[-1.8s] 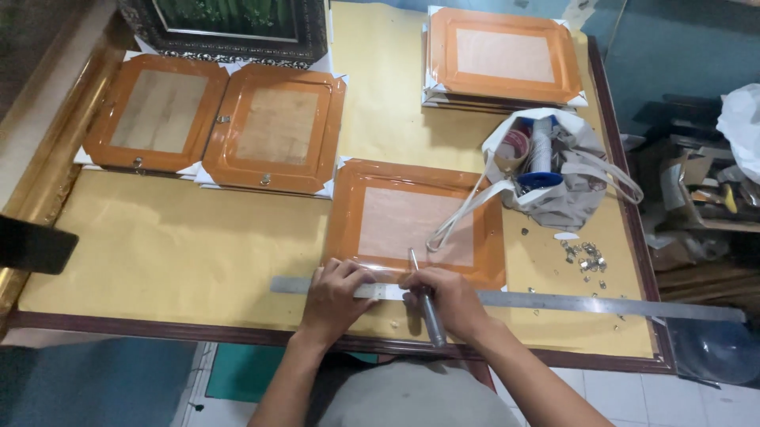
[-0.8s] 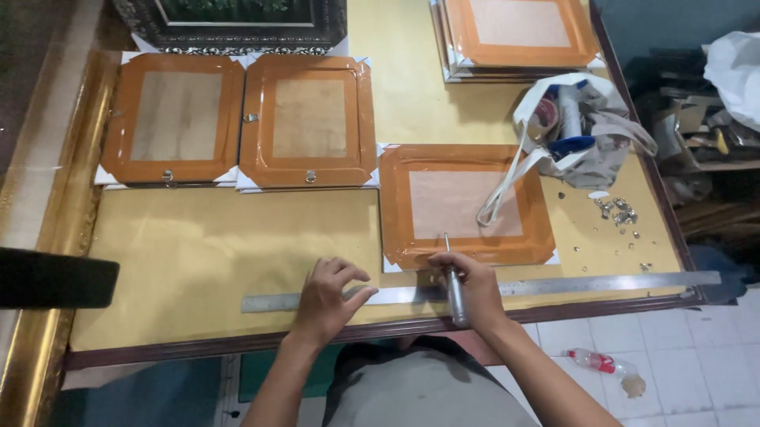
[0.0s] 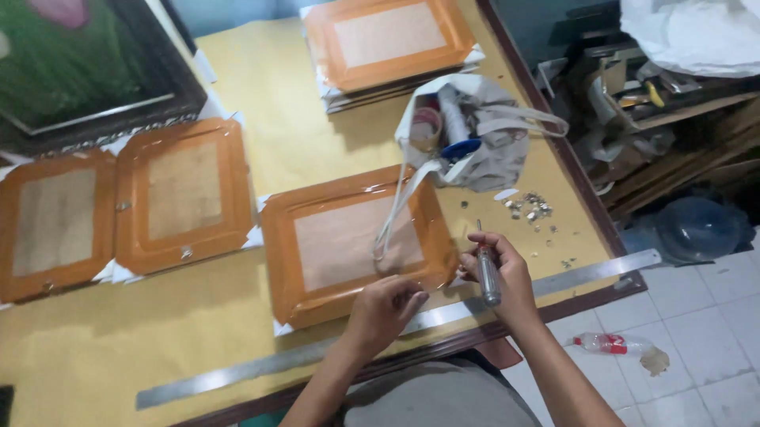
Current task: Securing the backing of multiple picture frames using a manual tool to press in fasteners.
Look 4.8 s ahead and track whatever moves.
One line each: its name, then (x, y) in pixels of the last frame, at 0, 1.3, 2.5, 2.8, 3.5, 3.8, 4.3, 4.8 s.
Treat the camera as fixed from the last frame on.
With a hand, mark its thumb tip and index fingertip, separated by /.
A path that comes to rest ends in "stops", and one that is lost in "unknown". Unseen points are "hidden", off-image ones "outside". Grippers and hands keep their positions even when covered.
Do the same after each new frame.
screwdriver with clear and red handle: (486, 263) (640, 183) (563, 193) (511, 192) (384, 226) (384, 216) (381, 220) (387, 214)
small metal frame hanger: hidden (557, 204) (510, 221) (453, 223) (365, 252) (366, 249) (366, 254) (366, 256)
left hand: (425, 292)/(420, 293) (552, 211)/(558, 201) (511, 226)/(510, 216) (456, 228)/(451, 224) (364, 258)/(363, 252) (365, 256)/(363, 250) (362, 263)/(362, 257) (362, 264)/(362, 257)
right hand: (462, 251)/(470, 236) (612, 194)/(607, 183) (543, 217)/(543, 215) (491, 218)/(490, 221) (373, 259)/(374, 255) (373, 252)/(370, 245) (375, 256)/(372, 250) (378, 230)/(374, 181)

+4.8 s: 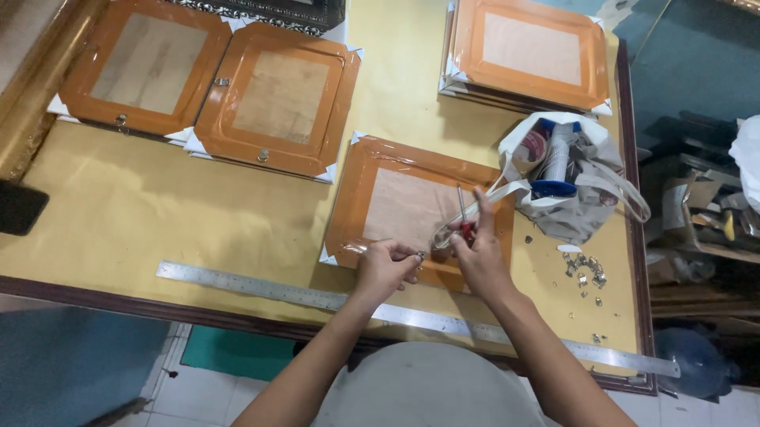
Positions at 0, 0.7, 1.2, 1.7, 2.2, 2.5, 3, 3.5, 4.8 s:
screwdriver with clear and red handle: (465, 228) (460, 236) (469, 253) (462, 256) (457, 256) (456, 255) (454, 260) (455, 257) (449, 272)
right hand: (450, 239)/(468, 192) (469, 260)/(465, 233) (497, 262)/(485, 250) (487, 267)/(476, 255) (478, 259)/(460, 252) (481, 257)/(463, 249) (477, 262)/(459, 254) (477, 259)/(466, 251) (460, 274)/(449, 275)

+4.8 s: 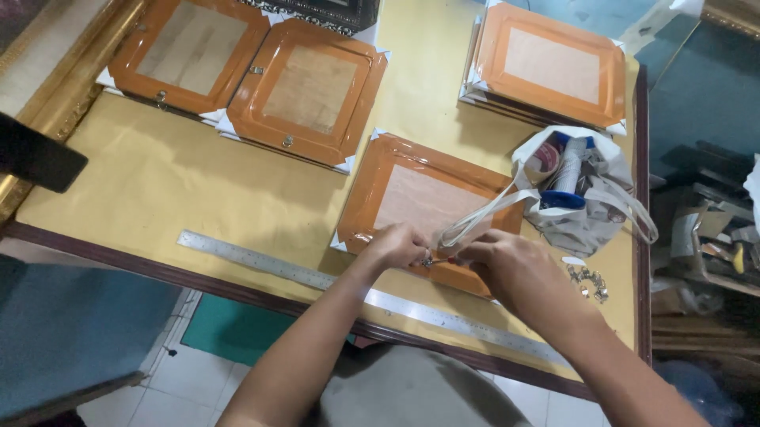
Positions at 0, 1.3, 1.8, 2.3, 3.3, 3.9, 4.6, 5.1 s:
left hand: (422, 252)/(428, 254) (421, 252)/(428, 249) (423, 253)/(428, 251) (423, 253)/(427, 251) (413, 282)/(418, 260) (410, 279)/(417, 259) (411, 282)/(425, 273) (410, 288)/(427, 276)
right hand: (468, 262)/(457, 262) (463, 269)/(449, 267) (493, 288)/(461, 261) (475, 253)/(480, 239) (467, 250)/(477, 259) (465, 233)/(473, 234) (477, 255)/(459, 239) (474, 272)/(464, 257)

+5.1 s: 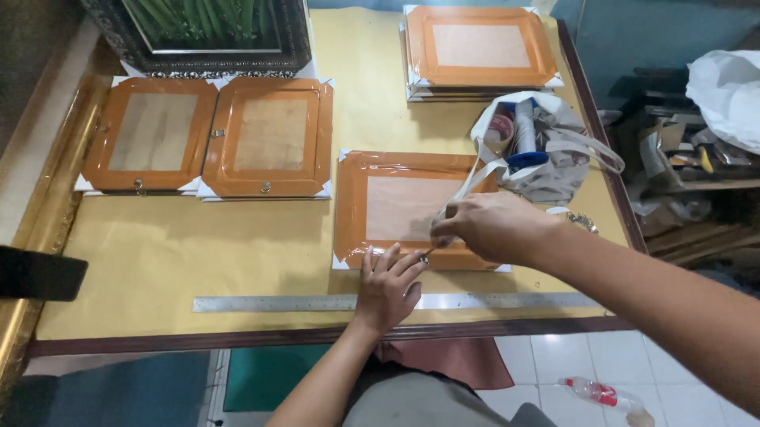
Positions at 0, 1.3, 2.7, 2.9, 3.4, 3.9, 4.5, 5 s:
right hand: (462, 250)/(448, 239) (436, 237)/(436, 245) (445, 237)/(442, 241) (447, 255)/(451, 258) (448, 240)/(431, 244) (445, 252)/(431, 237) (429, 243)/(430, 240) (427, 245)/(428, 252)

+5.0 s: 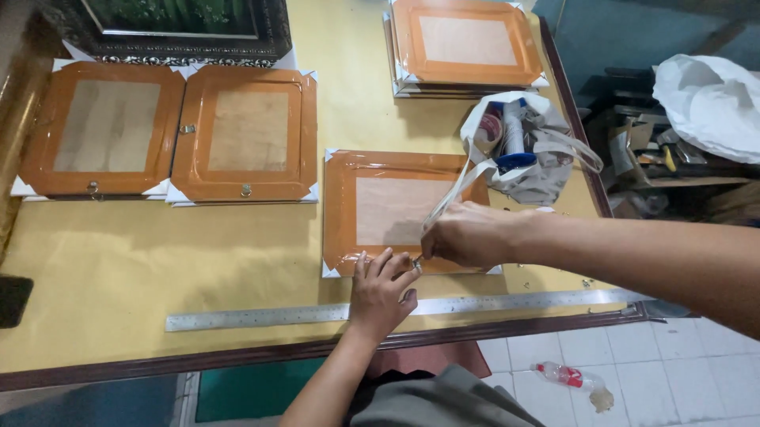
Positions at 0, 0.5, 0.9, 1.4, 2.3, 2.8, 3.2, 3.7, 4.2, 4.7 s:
right hand: (428, 255)/(428, 262) (449, 255)/(442, 262) (418, 248)/(435, 251) (423, 253)/(419, 255) (432, 243)/(421, 244) (422, 263)/(422, 266) (449, 247)/(437, 251) (426, 249)/(419, 250) (439, 256)/(431, 269) (445, 247)/(429, 254)

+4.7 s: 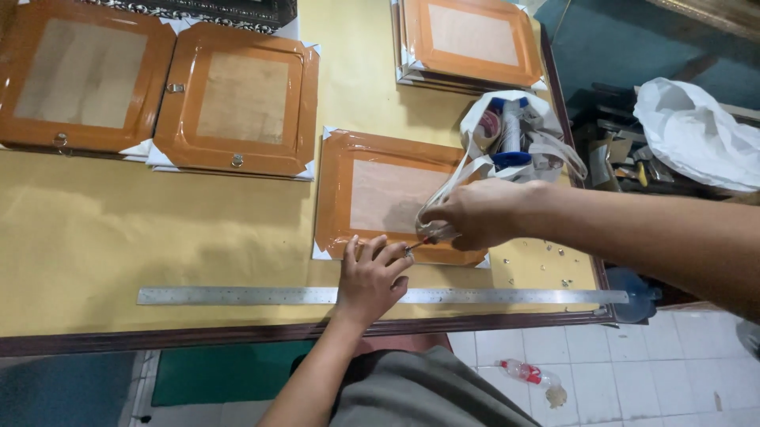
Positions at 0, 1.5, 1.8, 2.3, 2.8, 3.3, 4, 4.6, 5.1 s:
right hand: (444, 232)/(426, 239) (412, 223)/(409, 217) (436, 239)/(433, 250) (456, 238)/(434, 232) (431, 234)/(422, 235) (436, 238)/(429, 245) (432, 236)/(427, 238) stops

